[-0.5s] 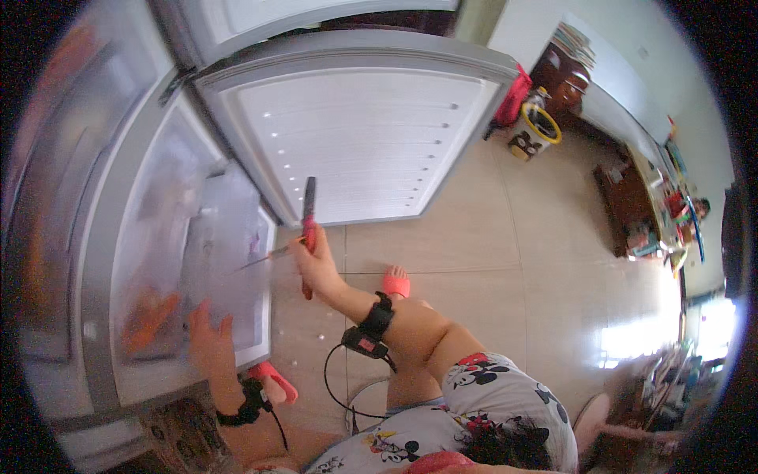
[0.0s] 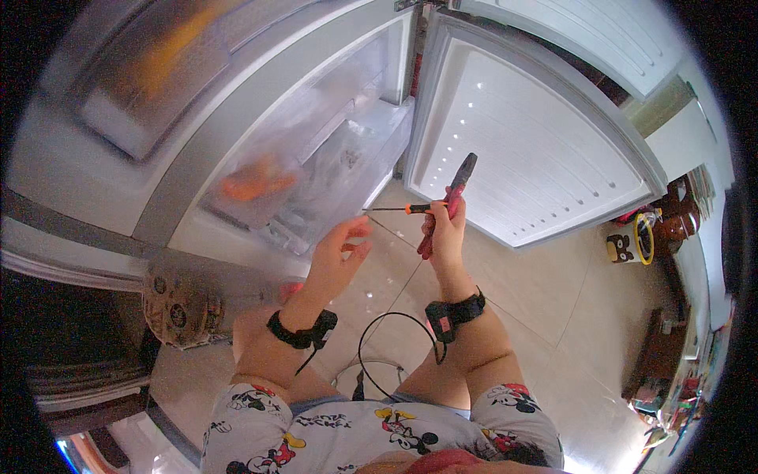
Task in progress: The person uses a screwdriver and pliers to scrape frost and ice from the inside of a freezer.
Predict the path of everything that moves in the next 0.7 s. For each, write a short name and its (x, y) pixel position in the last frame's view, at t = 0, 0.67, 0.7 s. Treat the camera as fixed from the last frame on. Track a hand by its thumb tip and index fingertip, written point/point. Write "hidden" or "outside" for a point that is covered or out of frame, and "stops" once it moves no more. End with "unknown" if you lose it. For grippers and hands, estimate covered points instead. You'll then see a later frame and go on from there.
left hand: (368, 244)/(364, 223) (317, 201)/(318, 197) (316, 198)/(316, 193)

